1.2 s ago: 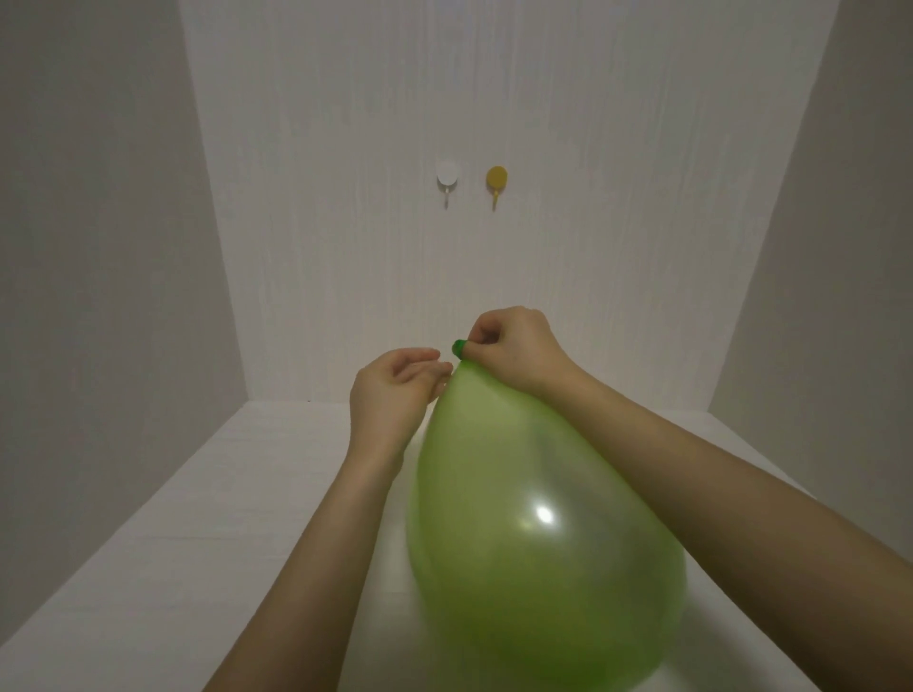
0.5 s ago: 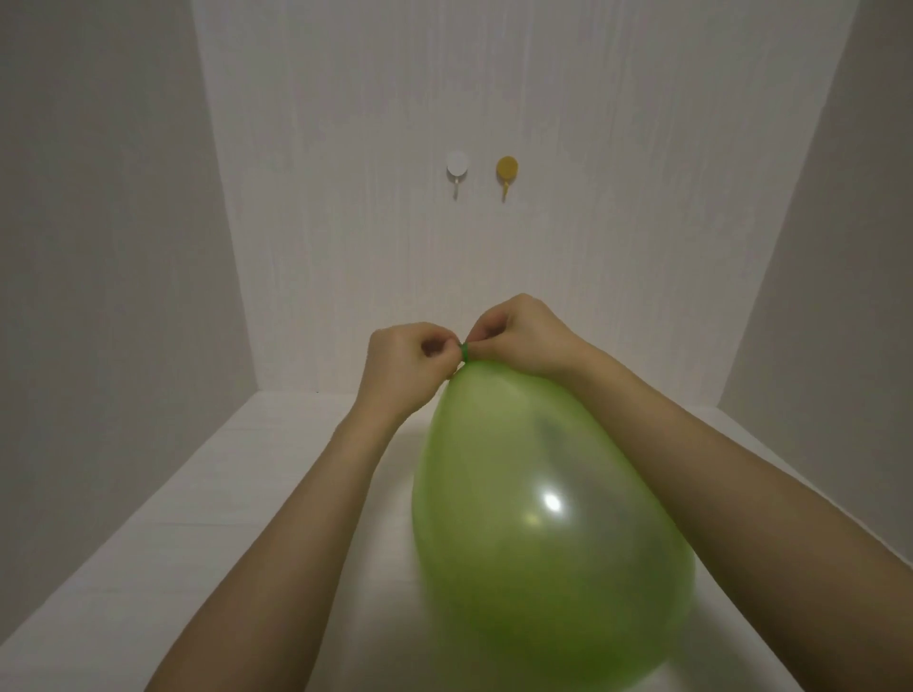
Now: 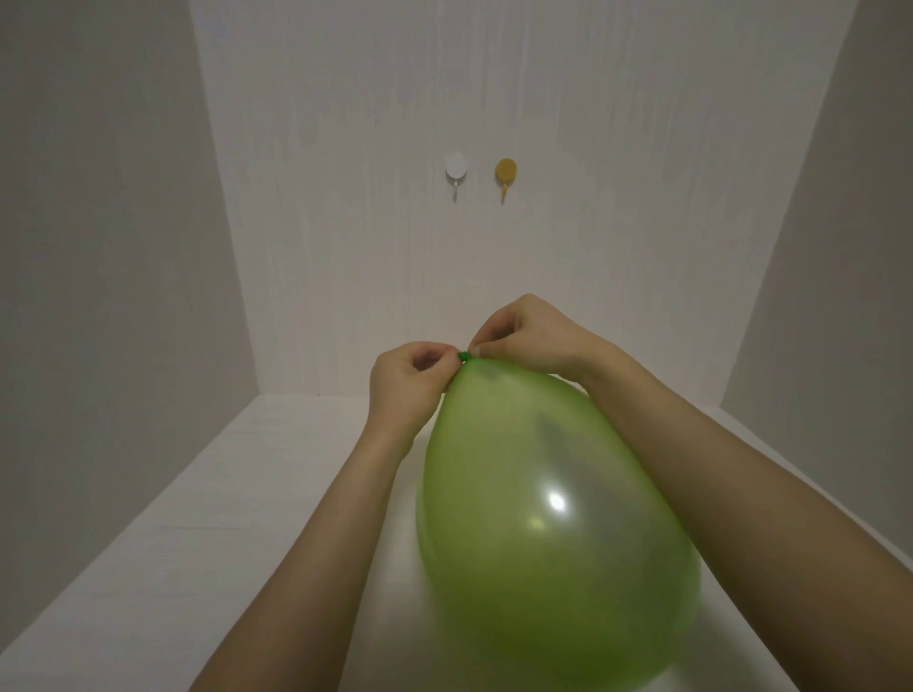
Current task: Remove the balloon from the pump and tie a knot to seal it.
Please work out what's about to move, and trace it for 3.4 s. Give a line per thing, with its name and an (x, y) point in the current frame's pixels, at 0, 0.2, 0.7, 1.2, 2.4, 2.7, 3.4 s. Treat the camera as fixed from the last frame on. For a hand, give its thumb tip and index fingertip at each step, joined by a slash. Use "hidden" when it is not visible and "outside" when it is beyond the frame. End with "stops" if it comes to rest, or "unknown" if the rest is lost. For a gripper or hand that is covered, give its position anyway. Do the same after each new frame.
green inflated balloon: (556, 522) (558, 520) (474, 420) (428, 342) (488, 397) (491, 402) (492, 404)
left hand: (452, 357)/(465, 356) (454, 347)/(468, 351) (447, 294)/(453, 293) (487, 360)/(486, 363) (504, 411)/(501, 367) (510, 403)/(504, 362) (515, 371)/(511, 339)
right hand: (476, 349)/(469, 357) (480, 344)/(471, 351) (468, 296)/(459, 294) (503, 345)/(498, 341) (561, 359)/(565, 371) (568, 353)/(566, 369) (566, 328)/(582, 332)

